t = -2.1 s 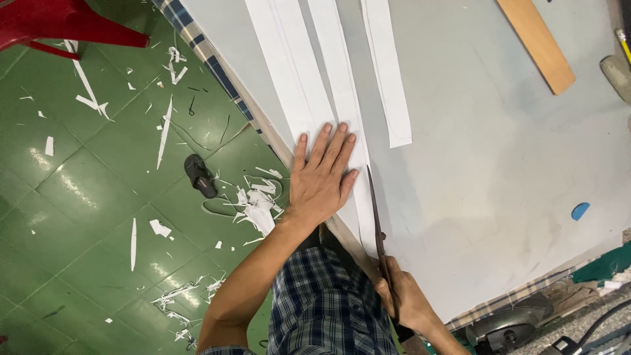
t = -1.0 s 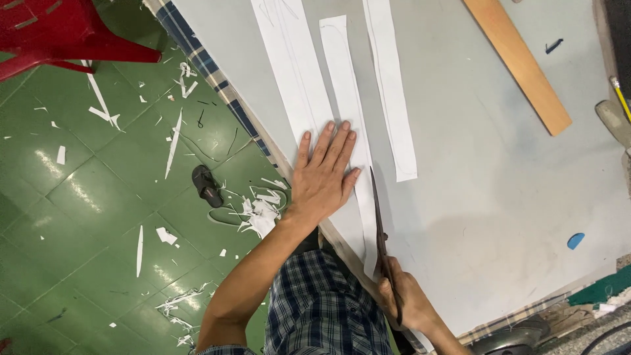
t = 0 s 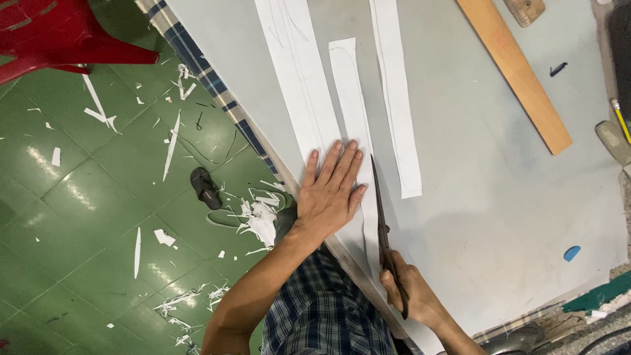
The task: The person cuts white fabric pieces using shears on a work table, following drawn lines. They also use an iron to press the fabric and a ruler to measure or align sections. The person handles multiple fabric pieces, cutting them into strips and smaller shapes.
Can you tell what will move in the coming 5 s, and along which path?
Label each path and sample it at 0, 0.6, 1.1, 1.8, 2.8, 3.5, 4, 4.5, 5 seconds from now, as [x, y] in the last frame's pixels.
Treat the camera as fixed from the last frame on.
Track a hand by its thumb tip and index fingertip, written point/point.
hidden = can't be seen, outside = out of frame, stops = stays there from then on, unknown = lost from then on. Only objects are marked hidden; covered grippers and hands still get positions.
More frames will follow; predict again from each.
large dark tailor's shears: [383, 231] [379, 211] [379, 204] [373, 179] [369, 145] [369, 141] [458, 260] [454, 305] [413, 290]
narrow white fabric strip: [367, 179] [364, 173] [363, 170] [359, 164] [357, 162] [361, 175] [347, 163] [336, 142] [336, 142]
narrow white fabric strip: [392, 69] [392, 69] [392, 69] [392, 69] [392, 69] [392, 69] [392, 69] [475, 123] [465, 120]
long thin white fabric sliver: hidden hidden hidden hidden hidden hidden [387, 202] [387, 202] [379, 146]
left hand: [366, 185]/[362, 150] [352, 123]/[348, 78] [354, 120]/[348, 74] [345, 102]/[344, 60] [345, 103]/[339, 56] [348, 106]/[341, 59] [332, 58]/[320, 11] [471, 242]/[495, 197] [345, 64]/[371, 58]
right hand: [380, 272]/[376, 269] [381, 254]/[379, 257] [376, 243]/[379, 251] [373, 219]/[374, 228] [364, 185]/[362, 191] [364, 176]/[367, 191] [428, 290]/[427, 277] [419, 316]/[414, 304] [376, 302]/[377, 290]

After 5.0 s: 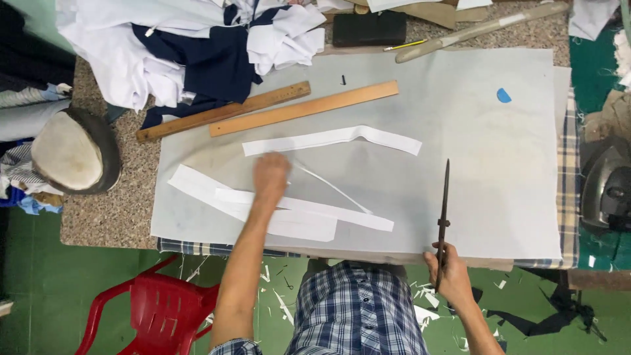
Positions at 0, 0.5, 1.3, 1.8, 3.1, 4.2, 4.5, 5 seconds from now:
large dark tailor's shears: [444, 223] [472, 206] [452, 194] [454, 195] [458, 171] [435, 176] [438, 192] [475, 173]
narrow white fabric strip: [306, 207] [303, 216] [275, 180] [358, 191] [369, 201] [355, 224] [356, 238] [346, 226]
wide white fabric piece with pencil lines: [246, 209] [246, 209] [220, 180] [228, 185] stops
long thin white fabric sliver: [330, 184] [199, 149] stops
left hand: [279, 177]/[284, 162] [312, 241]/[310, 206] [275, 187]/[274, 166] [359, 196]/[345, 193] [349, 230]/[352, 225] [341, 217]/[366, 217] [329, 243]/[353, 193] [277, 205]/[293, 220]
right hand: [427, 255]/[432, 248] [450, 237]/[463, 236] [436, 227]/[447, 219] [439, 230]/[449, 220] [411, 219]/[430, 199] [379, 226]/[407, 202] [393, 271]/[411, 232] [415, 215]/[442, 201]

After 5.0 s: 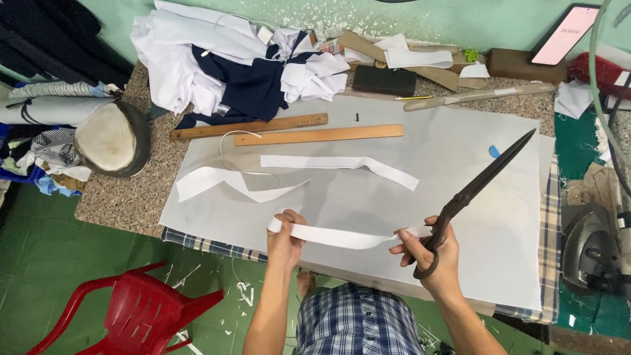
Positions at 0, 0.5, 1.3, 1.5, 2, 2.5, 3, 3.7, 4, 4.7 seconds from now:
large dark tailor's shears: [457, 202] [436, 199] [411, 191] [406, 210] [373, 241] [370, 238] [368, 238] [370, 237] [371, 230] [371, 228]
narrow white fabric strip: [340, 238] [340, 226] [326, 231] [317, 217] [322, 200] [320, 197] [319, 197] [320, 199] [325, 203] [323, 199]
left hand: [282, 210]/[293, 225] [313, 231]/[318, 230] [362, 236]/[357, 240] [334, 211]/[337, 218] [340, 197]/[334, 204] [342, 202]/[334, 201] [341, 194]/[336, 204] [339, 196]/[333, 204] [346, 201]/[346, 205] [347, 195]/[344, 201]
right hand: [403, 232]/[428, 225] [388, 229]/[404, 222] [374, 233]/[387, 218] [382, 255]/[384, 229] [374, 287]/[360, 260] [360, 291]/[362, 267] [358, 288]/[359, 266] [364, 275]/[369, 270] [358, 280]/[359, 235] [357, 273]/[363, 255]

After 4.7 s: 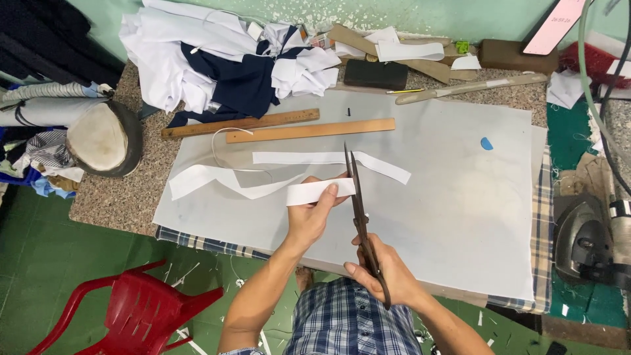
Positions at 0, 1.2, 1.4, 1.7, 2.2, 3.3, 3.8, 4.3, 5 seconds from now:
right hand: [347, 265]/[353, 248] [350, 265]/[356, 249] [351, 264]/[356, 250] [352, 263]/[357, 252] [350, 263]/[357, 252] [354, 263]/[360, 253] [356, 265]/[361, 254] [360, 263]/[365, 256] [364, 262]/[369, 255]

